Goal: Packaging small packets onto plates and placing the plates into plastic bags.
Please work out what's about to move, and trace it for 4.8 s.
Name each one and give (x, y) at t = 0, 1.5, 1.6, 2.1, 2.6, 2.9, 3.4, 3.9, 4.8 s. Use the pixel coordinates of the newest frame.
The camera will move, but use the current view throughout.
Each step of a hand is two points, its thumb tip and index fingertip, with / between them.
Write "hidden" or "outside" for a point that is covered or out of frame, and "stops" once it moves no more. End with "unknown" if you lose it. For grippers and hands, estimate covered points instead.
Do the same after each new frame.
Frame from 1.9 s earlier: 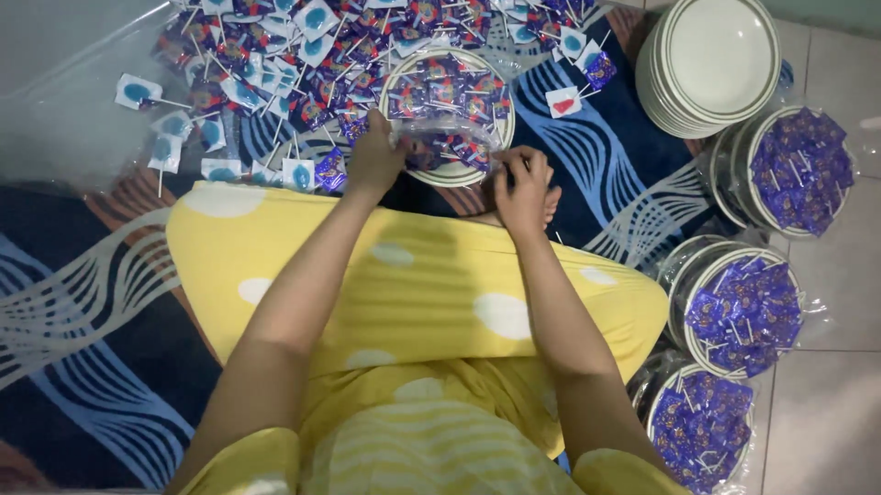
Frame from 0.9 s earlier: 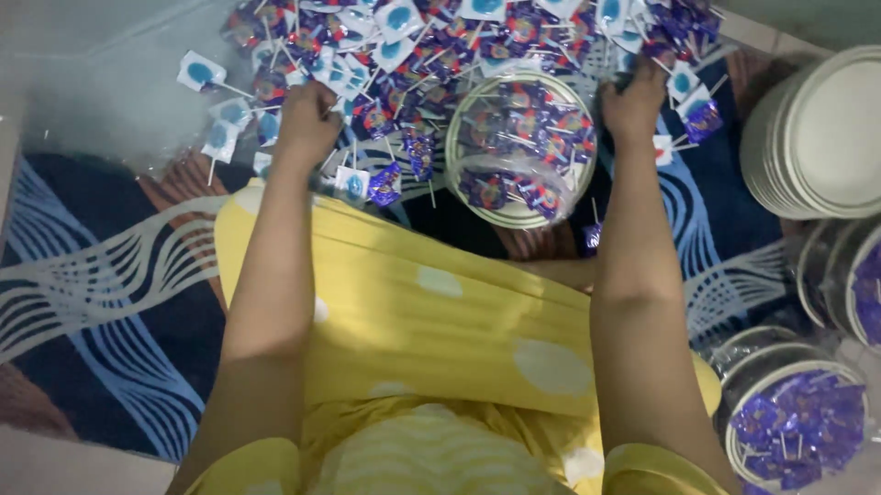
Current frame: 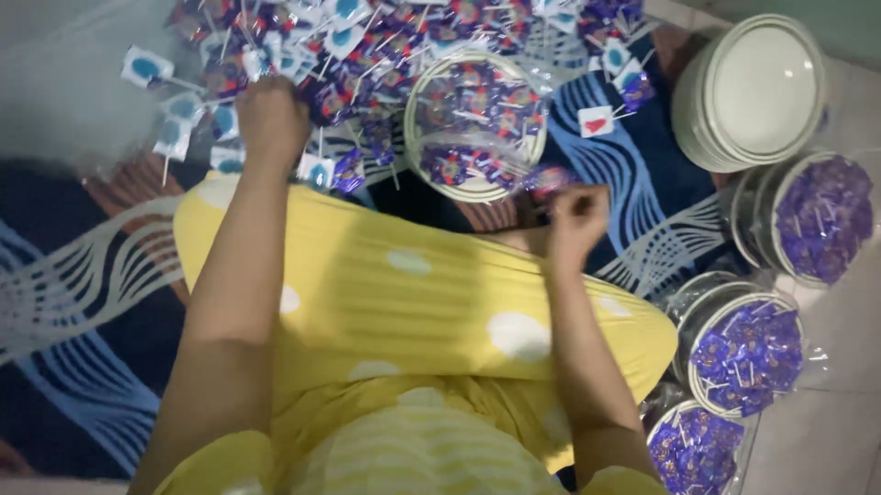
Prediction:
purple and red wrapped lollipop: hidden hidden hidden hidden hidden (542, 190) (465, 159) hidden hidden
left hand: (292, 102)/(288, 102) (442, 192)/(443, 169) (429, 195)/(441, 166) (423, 155)/(428, 148) (322, 106)/(329, 93) (262, 110)/(267, 102) (308, 130)/(298, 120) (328, 87)/(325, 69) (337, 54)/(318, 43)
right hand: (574, 194)/(571, 201) (544, 190)/(543, 181) (563, 184)/(559, 176) (616, 96)/(618, 62) (586, 131)/(596, 110) (557, 169)/(553, 153) (465, 172)/(457, 156) (558, 166)/(549, 160) (621, 101)/(637, 93)

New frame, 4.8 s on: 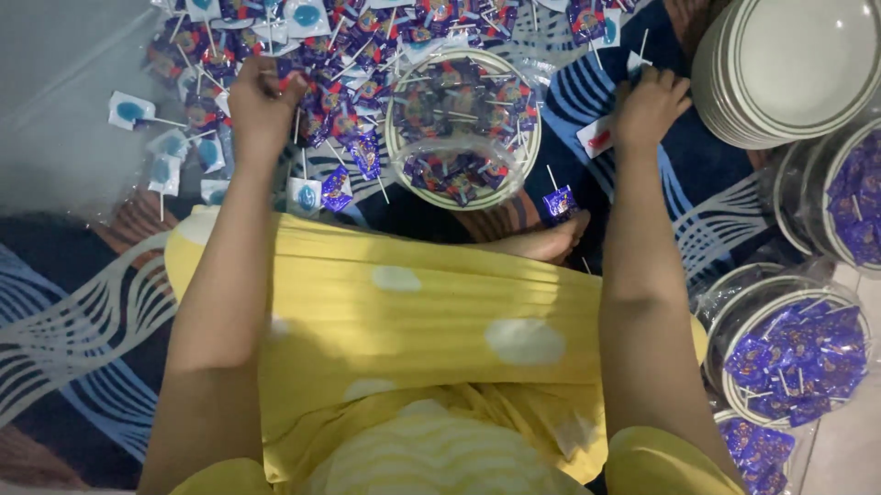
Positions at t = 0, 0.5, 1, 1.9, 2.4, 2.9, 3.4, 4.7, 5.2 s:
purple and red wrapped lollipop: (285, 85) (357, 160) (401, 177) hidden hidden hidden hidden hidden hidden
purple and red wrapped lollipop: hidden (624, 137) (559, 170) (474, 208) (444, 217) (437, 200) (442, 181) (472, 214) (472, 214)
left hand: (300, 77)/(280, 69) (367, 161)/(342, 135) (410, 177)/(387, 166) (279, 163)/(250, 145) (265, 148)/(248, 140) (275, 147)/(261, 140) (278, 156)/(274, 136) (407, 178)/(395, 177) (413, 169)/(382, 150)
right hand: (627, 83)/(645, 72) (631, 152)/(638, 152) (574, 185)/(580, 187) (481, 211)/(485, 196) (458, 225)/(459, 210) (437, 206)/(442, 193) (427, 196)/(423, 170) (544, 201)/(540, 194) (538, 200)/(534, 194)

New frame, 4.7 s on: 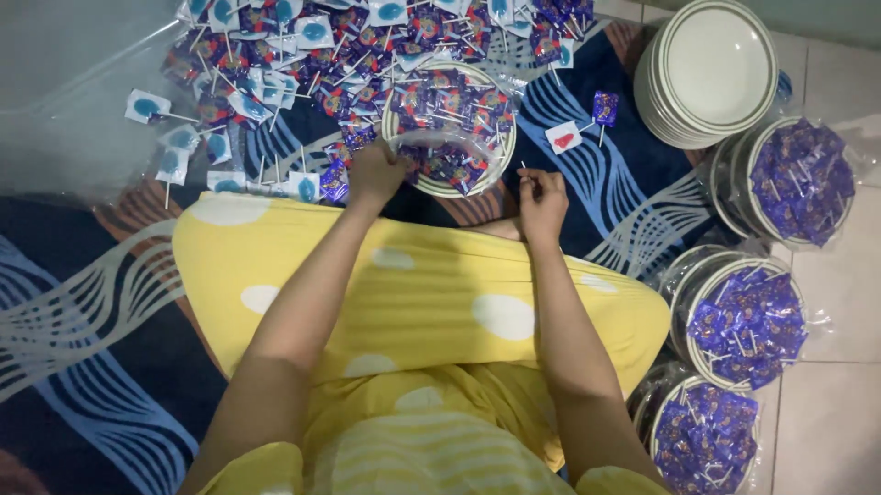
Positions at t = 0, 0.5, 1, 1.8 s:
left hand: (404, 162)/(393, 163) (411, 150)/(384, 133) (279, 120)/(268, 77) (362, 145)/(364, 134)

